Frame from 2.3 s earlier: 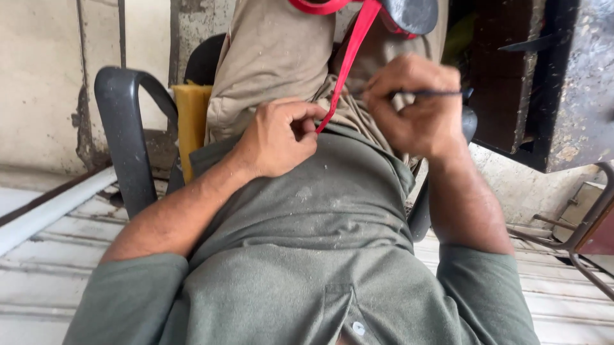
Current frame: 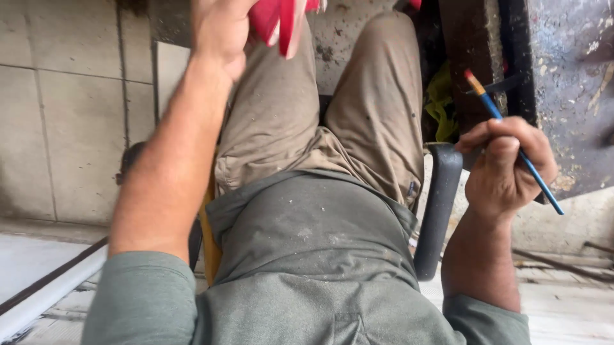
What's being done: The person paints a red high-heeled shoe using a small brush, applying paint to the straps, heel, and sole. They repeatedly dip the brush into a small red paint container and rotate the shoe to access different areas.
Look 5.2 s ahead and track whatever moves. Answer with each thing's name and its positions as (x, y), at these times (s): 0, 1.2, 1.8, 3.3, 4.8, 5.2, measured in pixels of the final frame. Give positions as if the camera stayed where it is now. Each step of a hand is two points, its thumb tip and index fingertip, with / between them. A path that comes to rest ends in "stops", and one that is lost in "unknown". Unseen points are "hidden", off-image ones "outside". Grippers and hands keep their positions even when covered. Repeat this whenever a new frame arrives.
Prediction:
red high-heeled sandal: hidden (339, 81) (337, 61) (312, 46) (311, 20) (312, 21)
small blue paintbrush: (513, 141) (425, 6) outside outside outside outside
right hand: (502, 130)/(485, 125) (386, 57)/(419, 3) (378, 21)/outside outside outside outside

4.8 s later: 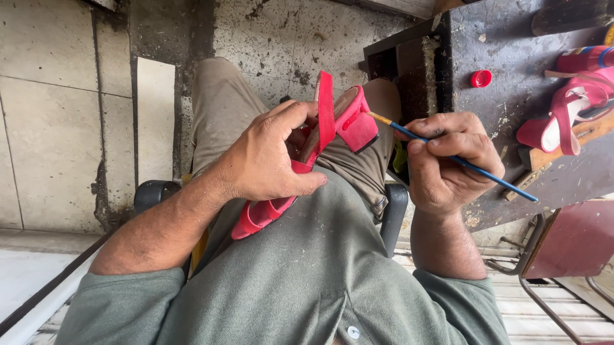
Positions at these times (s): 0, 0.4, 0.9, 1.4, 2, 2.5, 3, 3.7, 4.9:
red high-heeled sandal: (309, 155) (309, 157) (309, 159) (307, 154) (299, 108) (321, 131) (320, 149) (321, 147) (329, 142)
small blue paintbrush: (451, 157) (436, 178) (442, 169) (427, 181) (438, 123) (368, 96) (368, 112) (374, 110) (388, 95)
left hand: (317, 175)/(326, 123) (318, 178)/(326, 122) (318, 181)/(325, 123) (330, 179)/(322, 113) (324, 113)/(296, 56) (343, 152)/(317, 105) (320, 121)/(303, 133) (319, 120)/(305, 124) (346, 169)/(321, 126)
right hand: (417, 138)/(435, 150) (402, 160)/(416, 171) (409, 150)/(424, 164) (394, 158)/(405, 171) (426, 116)/(434, 115) (340, 118)/(362, 97) (335, 117)/(346, 101) (338, 116)/(348, 96) (355, 121)/(376, 90)

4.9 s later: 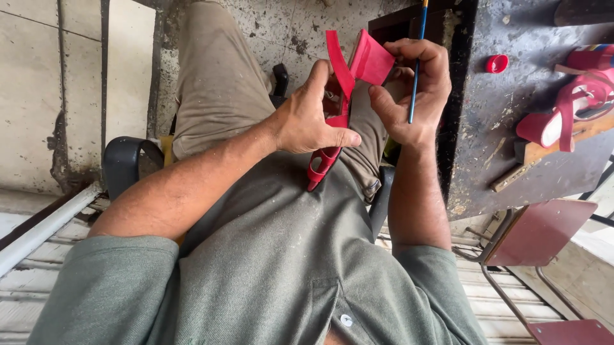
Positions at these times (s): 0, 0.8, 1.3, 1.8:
small blue paintbrush: (417, 59) (490, 131) (499, 136) (469, 140)
left hand: (356, 139)/(334, 89) (341, 138)/(352, 87) (339, 144)/(351, 90) (347, 144)/(353, 78)
right hand: (375, 87)/(405, 53) (461, 113)/(469, 128) (470, 114)/(478, 129) (437, 111)/(442, 124)

